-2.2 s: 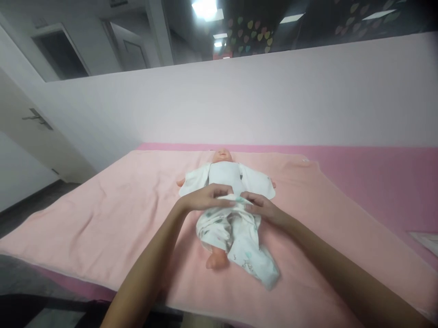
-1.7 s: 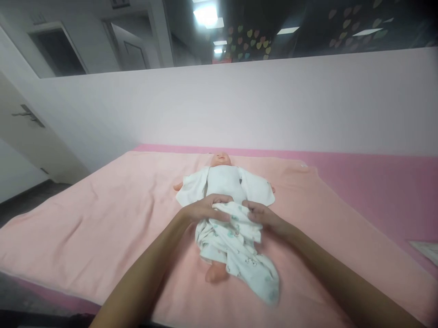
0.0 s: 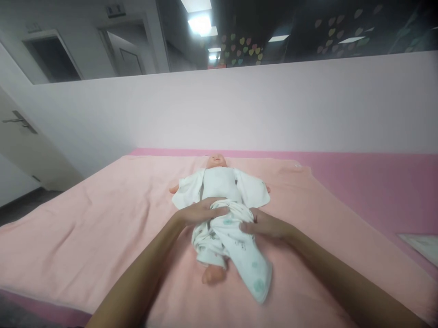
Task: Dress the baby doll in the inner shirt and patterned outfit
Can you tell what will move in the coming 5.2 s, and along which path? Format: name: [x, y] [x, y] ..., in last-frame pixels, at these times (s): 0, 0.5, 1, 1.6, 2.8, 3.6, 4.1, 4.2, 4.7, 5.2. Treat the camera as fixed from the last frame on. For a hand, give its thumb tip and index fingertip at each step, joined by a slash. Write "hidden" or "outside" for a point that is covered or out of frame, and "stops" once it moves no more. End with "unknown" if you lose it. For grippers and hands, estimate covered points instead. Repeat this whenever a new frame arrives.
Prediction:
white patterned baby pants: [230, 239] [228, 243] [224, 238] [224, 235] [229, 230] [252, 268] [253, 266] [254, 267] [250, 265] [243, 265]
left hand: [231, 211]/[235, 211] [230, 213]/[229, 210] [229, 216]/[233, 207] [229, 219]/[231, 217] [225, 249]/[231, 233] [248, 261]/[235, 260] [245, 267]/[238, 257] [244, 271]/[240, 258] [239, 270]/[240, 247] [236, 260]/[238, 241]
right hand: [239, 229]/[226, 224] [244, 242]/[229, 239] [243, 252]/[223, 237] [243, 250]/[224, 241] [249, 252]/[227, 231] [264, 278]/[267, 276] [267, 270]/[264, 267] [268, 271]/[265, 269] [259, 267]/[255, 261] [249, 274]/[250, 262]

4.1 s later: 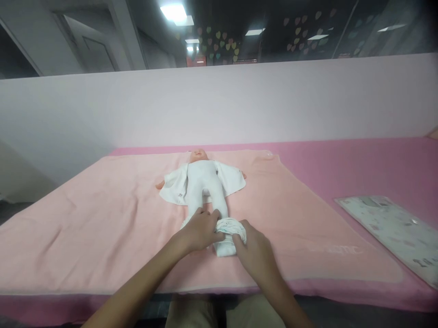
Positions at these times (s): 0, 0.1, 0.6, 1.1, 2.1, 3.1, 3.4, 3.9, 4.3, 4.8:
white patterned baby pants: [228, 235] [229, 235] [225, 233] [219, 233] [209, 216] [209, 216] [209, 216] [204, 211] [207, 213] [209, 211]
left hand: [222, 236]/[216, 230] [221, 239]/[217, 230] [216, 238]/[217, 222] [213, 230]/[214, 217] [195, 197]/[190, 203] [188, 196]/[186, 201] [187, 192]/[186, 199] [192, 181]/[192, 189] [193, 186]/[184, 196] [189, 183]/[185, 194]
right hand: [239, 236]/[237, 235] [239, 237]/[237, 236] [232, 233]/[230, 231] [222, 238]/[225, 231] [219, 187]/[226, 191] [222, 188]/[229, 193] [221, 187]/[229, 195] [201, 183]/[219, 185] [211, 184]/[221, 186] [220, 173]/[215, 180]

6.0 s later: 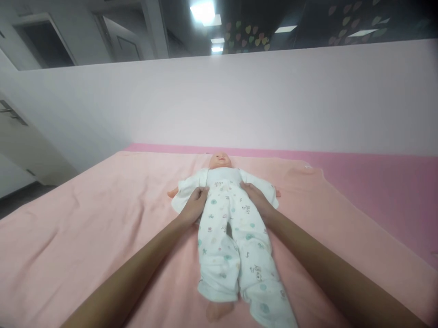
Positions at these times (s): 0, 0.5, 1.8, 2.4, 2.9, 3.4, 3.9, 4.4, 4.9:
white patterned baby pants: [234, 233] [236, 233] [230, 223] [230, 218] [231, 219] [230, 218] [230, 222] [228, 219] [228, 219]
left hand: [210, 186]/[210, 196] [212, 183]/[214, 192] [213, 173]/[210, 177] [211, 171]/[208, 180] [206, 197]/[211, 189] [205, 182]/[210, 180] [211, 191]/[213, 181] [211, 186]/[209, 182] [212, 189]/[208, 182]
right hand: [240, 182]/[243, 192] [243, 178]/[237, 186] [232, 173]/[236, 176] [238, 171]/[241, 177] [244, 196]/[238, 190] [240, 185]/[237, 183] [238, 184]/[235, 180] [243, 179]/[239, 179] [239, 183]/[237, 177]

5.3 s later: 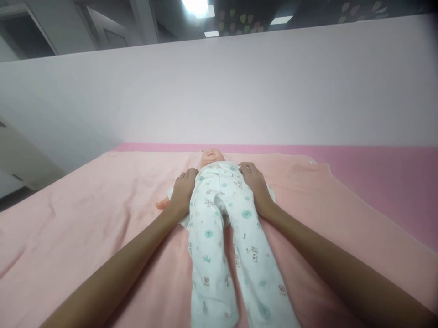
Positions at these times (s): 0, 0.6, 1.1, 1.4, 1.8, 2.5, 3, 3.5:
white patterned baby pants: [227, 226] [225, 225] [224, 223] [226, 227] [227, 251] [229, 247] [234, 260] [234, 245]
left hand: [204, 186]/[200, 184] [199, 193]/[201, 180] [199, 173]/[199, 179] [196, 173]/[196, 172] [191, 243]/[191, 237] outside outside outside
right hand: [239, 181]/[235, 175] [241, 183]/[238, 179] [238, 171]/[238, 173] [241, 171]/[240, 172] [260, 279]/[253, 278] outside outside outside

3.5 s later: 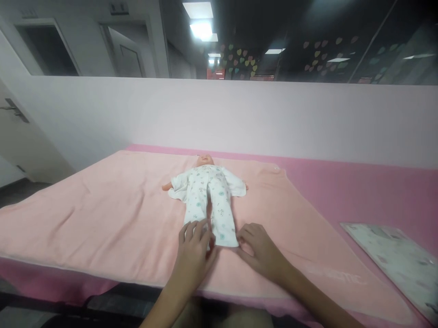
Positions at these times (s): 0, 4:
left hand: [212, 244]/[214, 243] [197, 208]/[196, 205]
right hand: [236, 246]/[240, 246] [217, 202]/[215, 202]

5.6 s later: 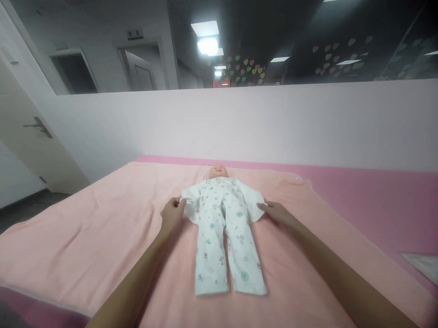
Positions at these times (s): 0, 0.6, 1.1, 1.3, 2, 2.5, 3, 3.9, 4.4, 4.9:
white patterned baby pants: [225, 227] [225, 227] [225, 227] [225, 227] [225, 227] [225, 227] [225, 227] [224, 253] [227, 258] [227, 260]
white patterned baby shirt: [248, 200] [227, 194] [224, 198] [224, 198] [221, 195] [220, 195] [222, 199] stops
right hand: [258, 204]/[263, 211] [238, 210]/[234, 210] [239, 185]/[246, 192] [235, 176]/[238, 181] [234, 222]/[237, 216] [242, 217]/[240, 220] [252, 225]/[255, 228] [228, 307]/[233, 294] [237, 301]/[238, 304] [273, 308]/[272, 298]

